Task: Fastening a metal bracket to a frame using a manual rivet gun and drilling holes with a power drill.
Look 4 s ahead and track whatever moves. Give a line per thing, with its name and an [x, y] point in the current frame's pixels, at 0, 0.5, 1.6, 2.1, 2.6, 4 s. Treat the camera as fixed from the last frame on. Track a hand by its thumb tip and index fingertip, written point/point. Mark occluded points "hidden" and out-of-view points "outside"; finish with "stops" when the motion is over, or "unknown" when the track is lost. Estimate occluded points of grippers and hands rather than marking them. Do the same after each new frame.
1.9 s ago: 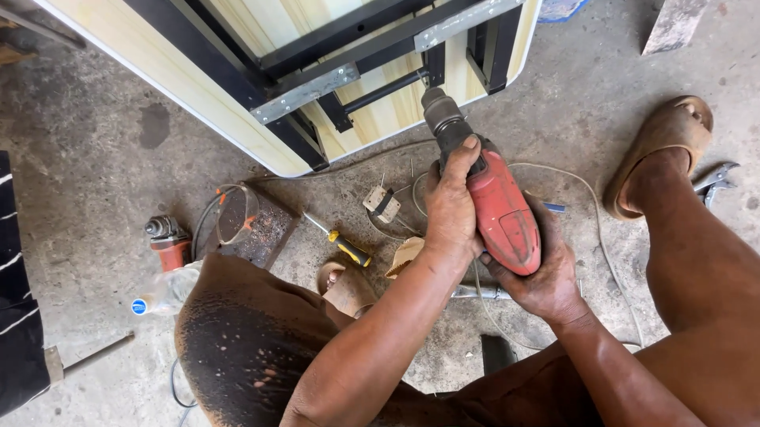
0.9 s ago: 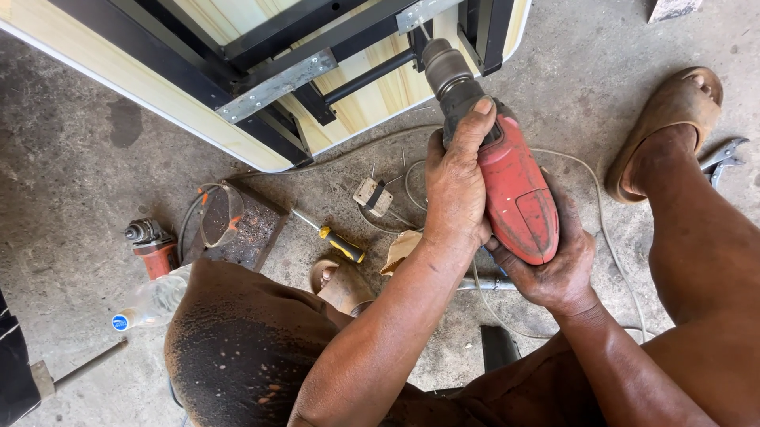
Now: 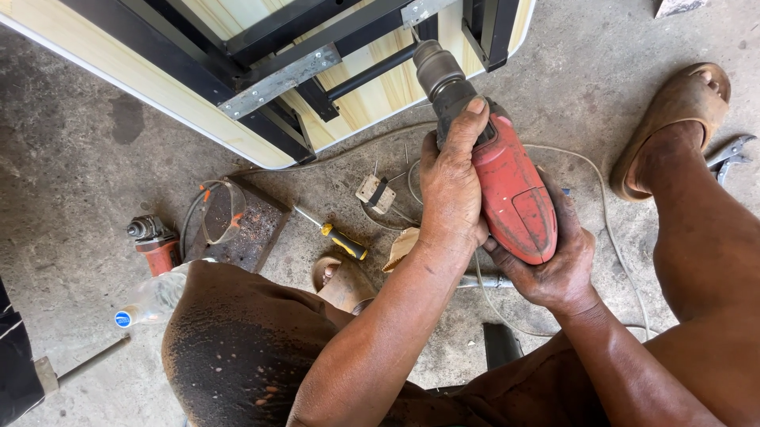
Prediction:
left hand: [495, 96]/[445, 126] [495, 95]/[445, 124] [497, 88]/[453, 117] [496, 94]/[450, 124] [501, 92]/[454, 122] [472, 104]/[468, 113]

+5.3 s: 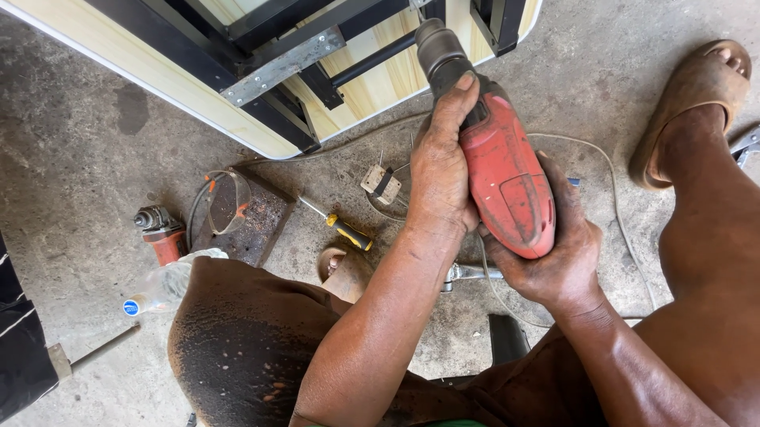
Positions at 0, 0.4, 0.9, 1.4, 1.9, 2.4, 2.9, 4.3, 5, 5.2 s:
red power drill: [494, 151] [486, 149] [480, 151] [477, 151] [474, 152] [471, 151] [469, 150] [466, 151] [462, 148] [461, 147]
left hand: [470, 83]/[483, 94] [461, 84]/[482, 92] [456, 86]/[470, 93] [451, 87]/[473, 98] [448, 90]/[461, 95] [445, 89]/[470, 96] [444, 88]/[468, 94] [438, 89]/[470, 98] [434, 85]/[465, 93] [432, 87]/[437, 93]
right hand: [488, 234]/[552, 157] [482, 233]/[544, 158] [482, 236]/[538, 159] [483, 238]/[536, 161] [475, 235]/[535, 164] [474, 238]/[531, 162] [467, 239]/[528, 160] [464, 238]/[524, 160] stops

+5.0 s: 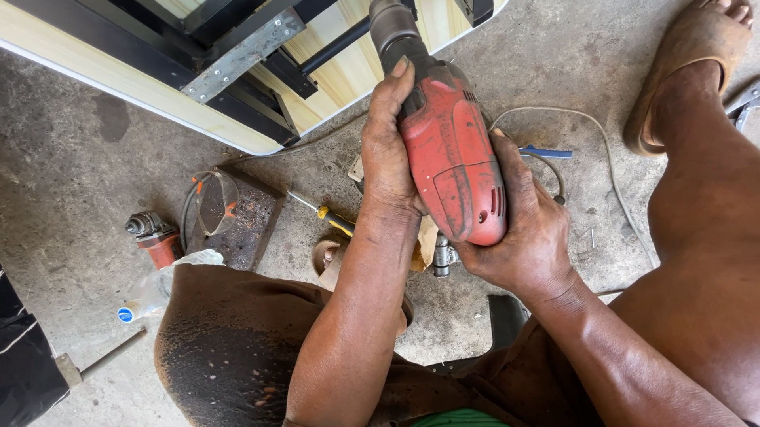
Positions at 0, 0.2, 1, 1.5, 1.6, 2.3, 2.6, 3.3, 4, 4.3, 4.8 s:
red power drill: [442, 132] [441, 130] [439, 130] [441, 128] [445, 128] [445, 124] [447, 122] [451, 120] stops
left hand: [404, 66]/[439, 72] [404, 68]/[411, 75] [402, 69]/[402, 62] [403, 65]/[428, 73] [407, 69]/[408, 68] [408, 61]/[430, 69] [410, 60]/[433, 70] [415, 62]/[424, 63] [420, 63]/[443, 70] [421, 61]/[441, 68] [421, 58]/[450, 68]
right hand: [454, 222]/[501, 136] [452, 223]/[503, 136] [453, 225]/[501, 135] [451, 222]/[502, 133] [451, 221]/[506, 134] [448, 218]/[506, 129] [455, 213]/[506, 129] [459, 211]/[513, 128] [467, 211]/[515, 130] stops

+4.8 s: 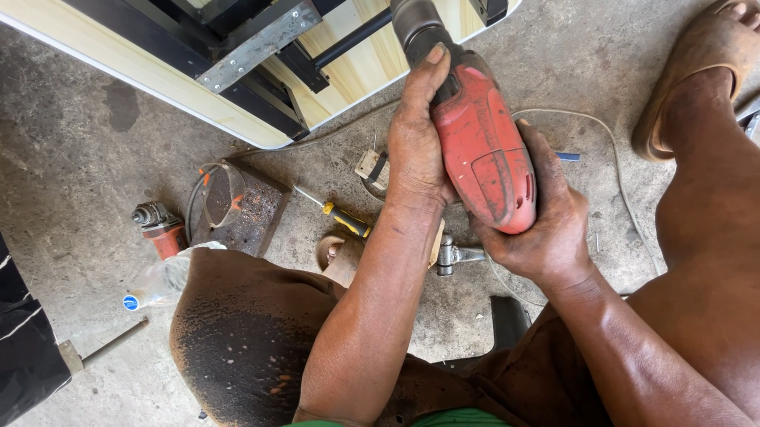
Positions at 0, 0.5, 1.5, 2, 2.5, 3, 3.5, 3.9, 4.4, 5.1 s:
left hand: [439, 53]/[467, 65] [441, 55]/[459, 64] [442, 53]/[467, 62] [440, 53]/[465, 64] [443, 56]/[464, 66] [449, 59]/[470, 63] [457, 61]/[467, 66] [449, 60]/[461, 60] stops

